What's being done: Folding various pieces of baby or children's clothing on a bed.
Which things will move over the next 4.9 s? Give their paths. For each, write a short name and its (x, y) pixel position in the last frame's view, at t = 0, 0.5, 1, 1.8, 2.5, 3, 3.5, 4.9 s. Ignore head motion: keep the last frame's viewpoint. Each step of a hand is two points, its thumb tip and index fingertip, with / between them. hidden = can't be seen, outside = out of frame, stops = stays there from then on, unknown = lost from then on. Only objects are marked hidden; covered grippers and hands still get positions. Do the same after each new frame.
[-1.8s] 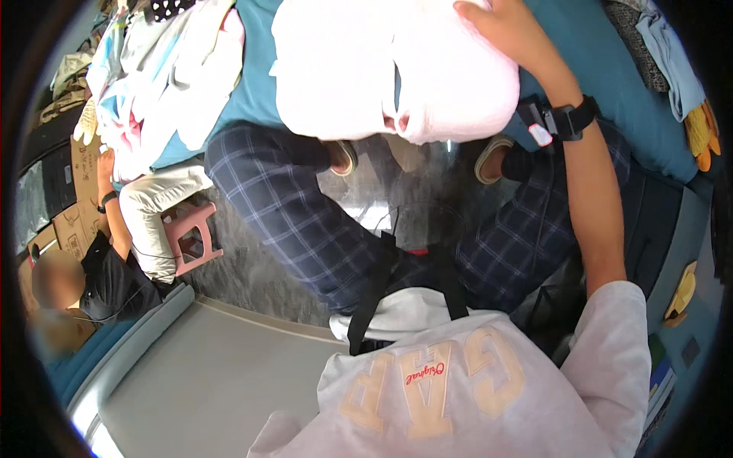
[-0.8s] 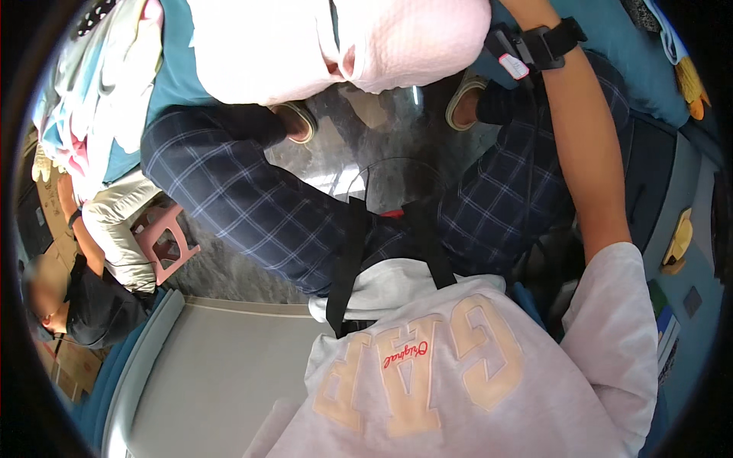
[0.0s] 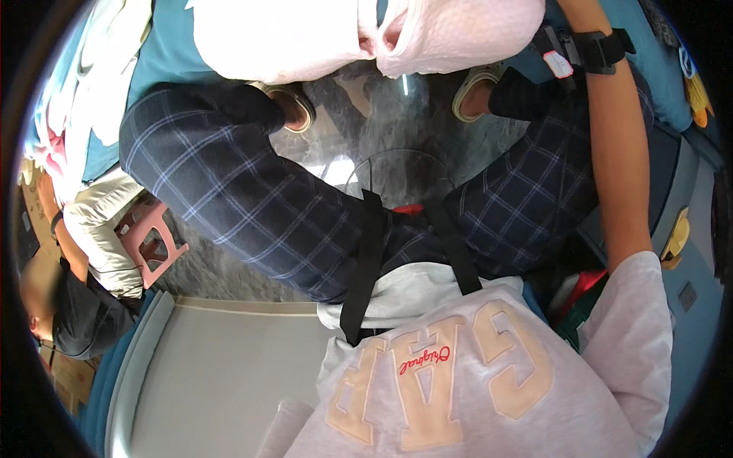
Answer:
left hand: (326, 375)/(322, 366) (333, 386)/(331, 378) (333, 390)/(334, 383) (304, 348)/(310, 342) (118, 282)/(126, 271) unknown

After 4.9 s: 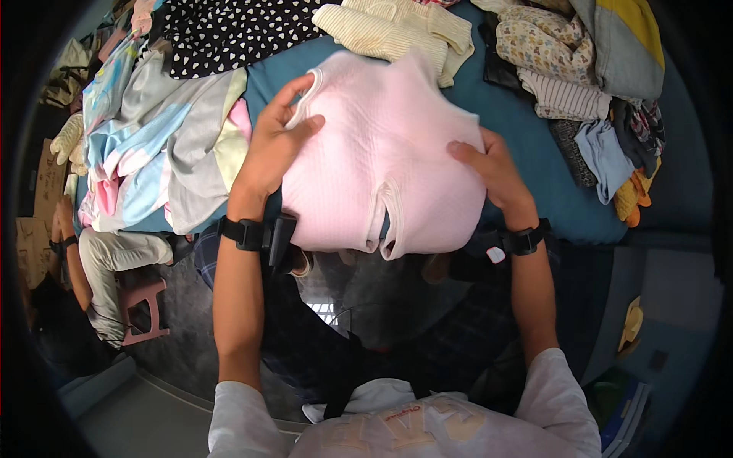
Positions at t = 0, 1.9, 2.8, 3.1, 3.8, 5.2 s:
pink quilted sleeveless baby romper: (383, 158) (320, 177) (360, 168) (345, 166) (338, 165) (353, 136)
left hand: (320, 122)/(304, 89) (314, 186)/(309, 115) (369, 140)/(367, 117) (326, 106)/(327, 116) (285, 115)/(308, 96) (267, 88)/(277, 80)
right hand: (449, 149)/(439, 139) (342, 234)/(327, 195) (438, 111)/(419, 74) (389, 160)/(398, 104) (386, 208)/(376, 179) (450, 145)/(434, 142)

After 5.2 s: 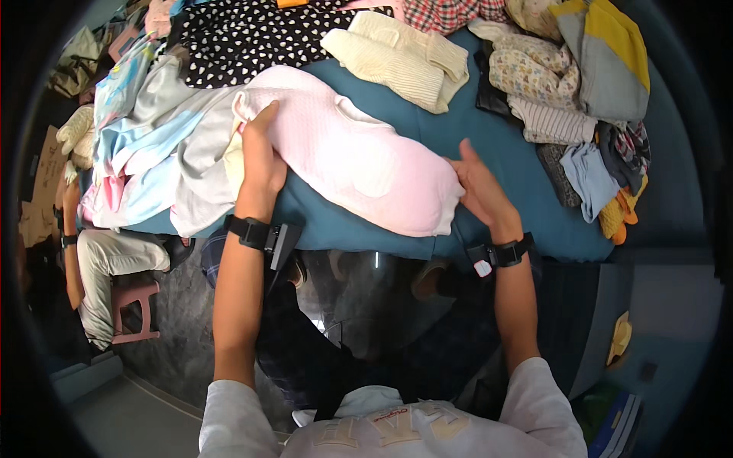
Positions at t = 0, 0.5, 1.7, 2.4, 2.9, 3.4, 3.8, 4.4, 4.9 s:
pink quilted sleeveless baby romper: (349, 155) (371, 142) (395, 172) (396, 144) (522, 172) stops
cream striped baby cardigan: (401, 60) (401, 60) (401, 60) (401, 60) (401, 60) (401, 60) (401, 60) (384, 161) (367, 167)
left hand: (273, 105)/(282, 98) (272, 112)/(274, 107) (330, 143)/(318, 132) (282, 114)/(337, 120) (337, 138)/(349, 149) (338, 143)/(347, 154) (340, 143)/(347, 154) (301, 117)/(304, 116) (309, 136)/(304, 133)
right hand: (439, 166)/(424, 163) (473, 156)/(472, 151) (486, 133)/(454, 145) (461, 158)/(459, 133) (567, 197)/(568, 192) (422, 130)/(424, 112) (408, 131)/(404, 112) (413, 252)/(409, 263) (427, 194)/(410, 172)

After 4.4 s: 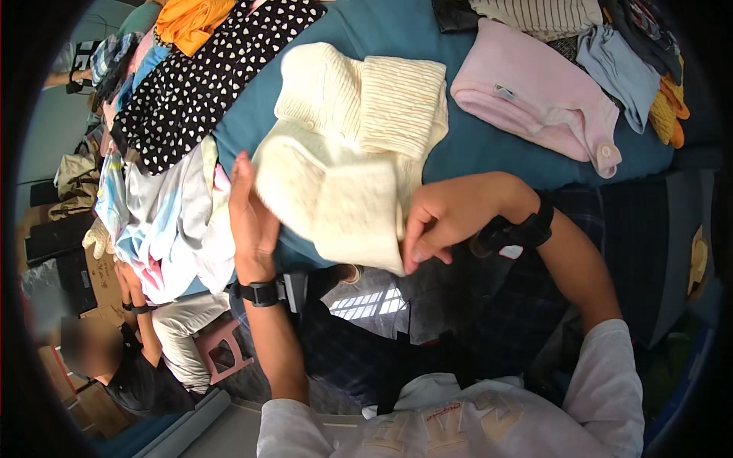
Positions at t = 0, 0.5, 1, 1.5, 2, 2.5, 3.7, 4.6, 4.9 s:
cream striped baby cardigan: (349, 155) (347, 161) (351, 152) (353, 147) (356, 145) (355, 145) (357, 147) (324, 154) (348, 155)
left hand: (241, 160)/(258, 145) (266, 166)/(265, 162) (297, 186)/(284, 171) (267, 160)/(283, 191) (282, 163)/(288, 193) (285, 163)/(290, 192) (299, 172)/(298, 175) (245, 170)/(243, 164) (274, 157)/(271, 155)
right hand: (413, 250)/(417, 260) (407, 176)/(386, 152) (403, 177)/(394, 161) (399, 116)/(405, 93) (390, 134)/(388, 132) (393, 141)/(384, 118) (393, 127)/(395, 119) (417, 127)/(414, 109) (408, 110)/(400, 93)

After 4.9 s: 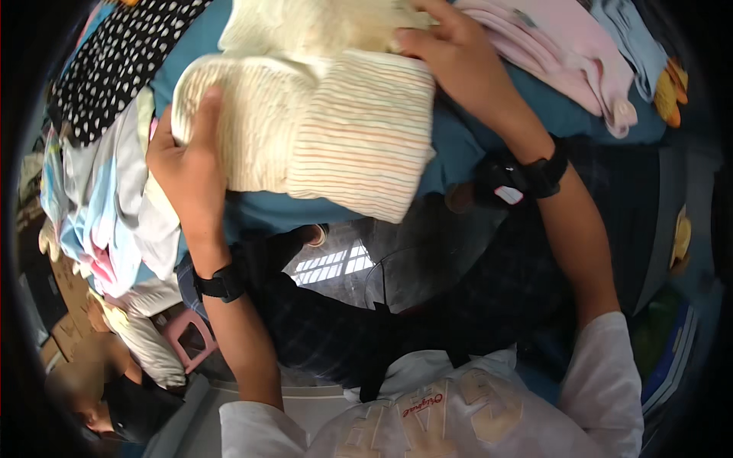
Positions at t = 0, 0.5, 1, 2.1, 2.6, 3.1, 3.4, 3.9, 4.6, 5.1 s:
cream striped baby cardigan: (312, 92) (288, 98) (296, 80) (293, 96) (299, 95) (288, 101) (297, 112) (303, 67) (301, 79) (298, 88)
left hand: (214, 90)/(212, 91) (184, 108)/(186, 113) (180, 117)/(177, 105) (200, 131)/(183, 99) (188, 133)/(183, 106) (303, 251)/(289, 233) (310, 282)/(318, 273) (283, 120)/(367, 93) (154, 156)/(168, 139) (204, 204)/(214, 176)
right hand: (401, 27)/(391, 9) (428, 10)/outside (434, 26)/(426, 4) (407, 25)/outside (404, 28)/(389, 16) (408, 78)/(394, 66) (393, 125)/(377, 99) (412, 108)/(381, 64) (438, 41)/(430, 42) (431, 119)/(382, 78)

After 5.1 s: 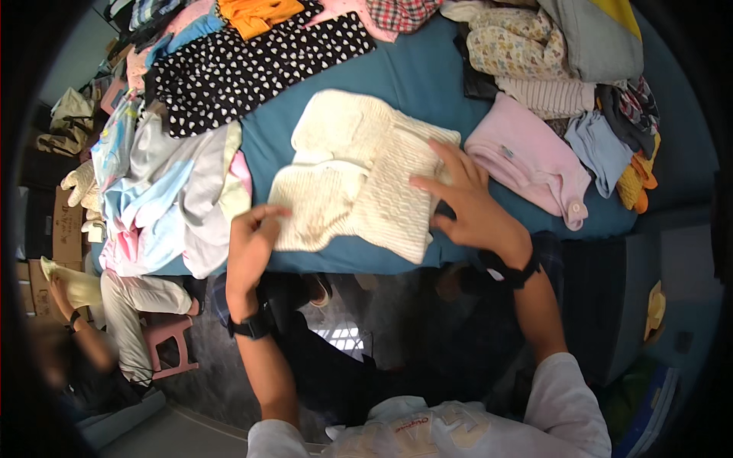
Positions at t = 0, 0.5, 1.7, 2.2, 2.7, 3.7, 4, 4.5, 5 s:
cream striped baby cardigan: (364, 174) (357, 174) (367, 204) (372, 209) (375, 205) (387, 184) (386, 183) (390, 173) (531, 128)
left hand: (269, 231)/(282, 213) (276, 235)/(277, 212) (308, 199)/(299, 188) (313, 208)/(308, 199) (307, 197)/(305, 183) (317, 201)/(320, 187) (323, 201)/(322, 186) (328, 213)/(316, 182) (343, 195)/(352, 189)
right hand: (442, 213)/(418, 181) (430, 240)/(397, 201) (439, 185)/(440, 183) (433, 195)/(437, 177) (438, 188)/(432, 181) (456, 176)/(455, 152) (447, 182)/(456, 140) (463, 176)/(471, 125) (581, 157)/(588, 151)

